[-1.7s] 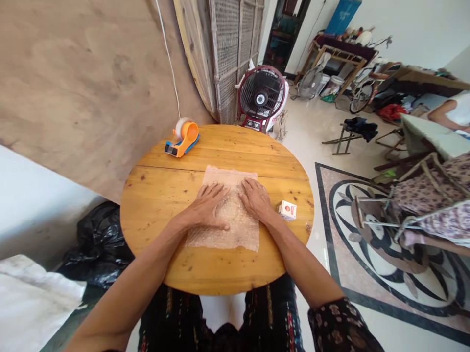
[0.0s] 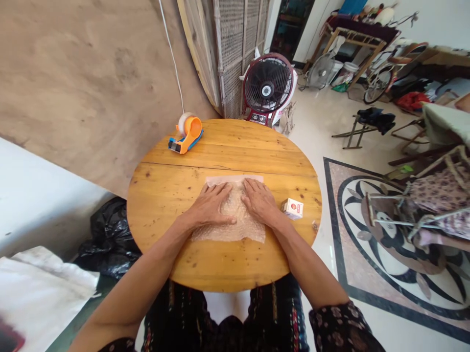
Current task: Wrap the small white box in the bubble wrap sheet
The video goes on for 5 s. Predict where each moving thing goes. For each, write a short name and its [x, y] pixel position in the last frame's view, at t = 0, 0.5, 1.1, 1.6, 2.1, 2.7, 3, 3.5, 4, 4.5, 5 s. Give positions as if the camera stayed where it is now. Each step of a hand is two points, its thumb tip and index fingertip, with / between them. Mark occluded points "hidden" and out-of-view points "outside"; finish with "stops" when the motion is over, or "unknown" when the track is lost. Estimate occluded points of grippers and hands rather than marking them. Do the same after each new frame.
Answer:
left hand: [236, 223]/[233, 186] [235, 221]/[232, 186] [234, 219]/[233, 187] [233, 221]/[233, 188] [232, 214]/[236, 194] [230, 221]/[232, 194] [228, 226]/[232, 193] unknown
right hand: [244, 197]/[244, 182] [248, 197]/[244, 182] [247, 207]/[244, 185] [247, 200]/[244, 186] [247, 201]/[244, 185] [248, 201]/[245, 185] [248, 202]/[244, 185] [242, 206]/[244, 184] [244, 208]/[244, 185] stops

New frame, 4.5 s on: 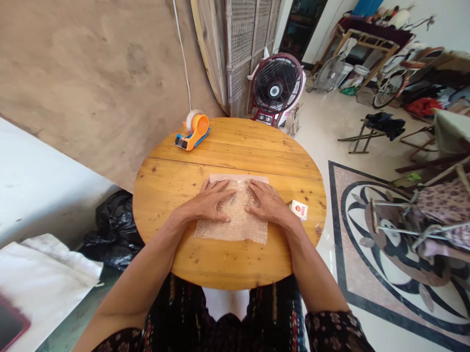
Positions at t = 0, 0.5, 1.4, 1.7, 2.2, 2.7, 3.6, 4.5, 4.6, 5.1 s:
small white box: [299, 210] [299, 210] [299, 210] [299, 210] [299, 210] [299, 210] [296, 212] [231, 228] [232, 228] [237, 216]
right hand: [247, 208]/[249, 185] [249, 209]/[249, 185] [249, 210]/[248, 186] [249, 210]/[248, 186] [249, 206]/[246, 187] [246, 209]/[241, 197] [293, 221]/[294, 197] [235, 240]/[225, 222] [237, 239]/[225, 221] [241, 226]/[233, 213]

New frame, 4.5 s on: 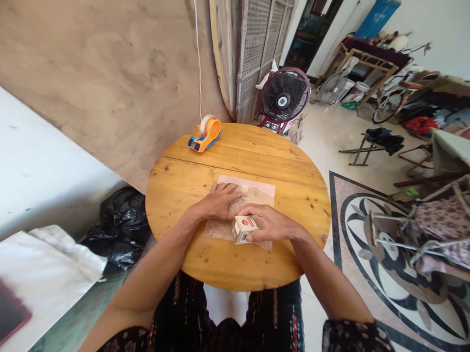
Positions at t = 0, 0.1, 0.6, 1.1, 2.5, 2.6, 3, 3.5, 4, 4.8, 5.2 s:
small white box: [245, 229] [245, 229] [249, 218] [248, 209] [244, 204] stops
bubble wrap sheet: [239, 211] [240, 210] [239, 209] [240, 210] [241, 210] [241, 208] [240, 210] [240, 210] [241, 209] [245, 207] [249, 205]
left hand: [236, 217]/[244, 197] [236, 216]/[244, 197] [237, 220]/[244, 195] [238, 220]/[245, 185] [238, 222]/[243, 183] [238, 222]/[244, 184] [238, 221]/[243, 184] [238, 222]/[243, 185] [240, 222]/[244, 185] [240, 213]/[243, 188] [240, 241]/[246, 204]
right hand: [248, 240]/[238, 222] [249, 239]/[237, 222] [252, 228]/[244, 214] [249, 220]/[243, 205] [245, 213]/[239, 195] [246, 213]/[240, 196] [245, 213]/[239, 196] [245, 212]/[240, 196] [244, 214]/[240, 190] [257, 198]/[247, 183] [259, 194]/[249, 179]

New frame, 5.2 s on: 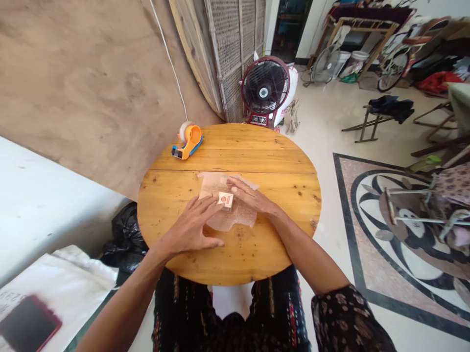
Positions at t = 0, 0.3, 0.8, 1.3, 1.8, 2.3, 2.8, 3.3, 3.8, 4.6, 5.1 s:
bubble wrap sheet: [226, 202] [228, 196] [231, 192] [230, 195] [228, 198] [228, 200] [229, 193] stops
left hand: [221, 238]/[223, 202] [218, 215]/[224, 208] [226, 199]/[227, 199] [224, 206]/[226, 207] [223, 214]/[223, 217] [223, 216]/[223, 218] [227, 194]/[226, 196] [227, 192]/[226, 193] stops
right hand: [233, 190]/[225, 178] [235, 185]/[229, 171] [236, 184]/[229, 172] [231, 195]/[225, 182] [231, 207]/[224, 187] [234, 204]/[227, 183] [238, 188]/[229, 182] [237, 188]/[237, 189] [238, 187]/[240, 189] [238, 186]/[237, 181] [234, 190]/[231, 191]

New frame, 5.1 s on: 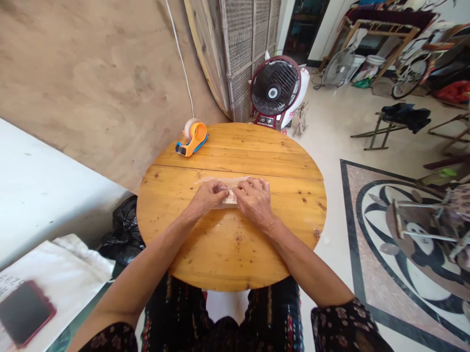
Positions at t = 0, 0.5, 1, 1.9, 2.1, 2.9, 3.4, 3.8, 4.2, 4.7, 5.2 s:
left hand: [228, 193]/[226, 192] [229, 192]/[225, 193] [219, 194]/[214, 195] [212, 206]/[206, 206] [213, 201]/[209, 203] [221, 195]/[213, 199] [226, 196]/[219, 198] [224, 195]/[222, 194] [223, 193]/[221, 193] [227, 192]/[224, 193] [228, 197]/[229, 194]
right hand: [237, 192]/[233, 192] [232, 197]/[236, 197] [233, 198]/[232, 197] [230, 203]/[232, 198] [229, 202]/[227, 186] [230, 203]/[228, 190] [230, 203]/[227, 191] [230, 204]/[231, 198] [230, 204]/[230, 197] [230, 204]/[229, 198] [235, 203]/[233, 195]

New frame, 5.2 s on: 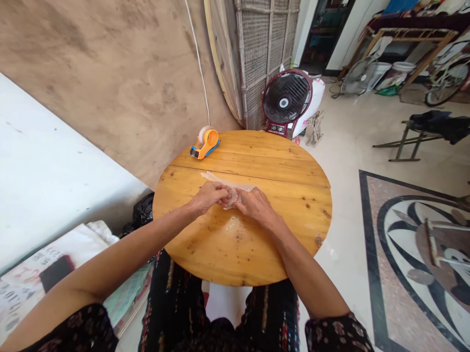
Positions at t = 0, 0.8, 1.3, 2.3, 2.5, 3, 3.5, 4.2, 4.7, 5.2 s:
bubble wrap sheet: [230, 193] [232, 189] [233, 187] [240, 194] [240, 195] [239, 194] [240, 194] [239, 192] [236, 189] [231, 187]
left hand: [230, 196]/[232, 193] [233, 197]/[237, 198] [232, 201]/[239, 196] [233, 201]/[238, 199] [233, 201]/[237, 199] [231, 200]/[235, 200] stops
right hand: [237, 202]/[236, 196] [237, 203]/[236, 192] [239, 203]/[236, 188] [251, 200]/[261, 189] [253, 200]/[261, 193] [255, 197]/[257, 201] [249, 197]/[253, 199] [244, 194]/[249, 195] [238, 192]/[244, 195] [235, 192]/[236, 199]

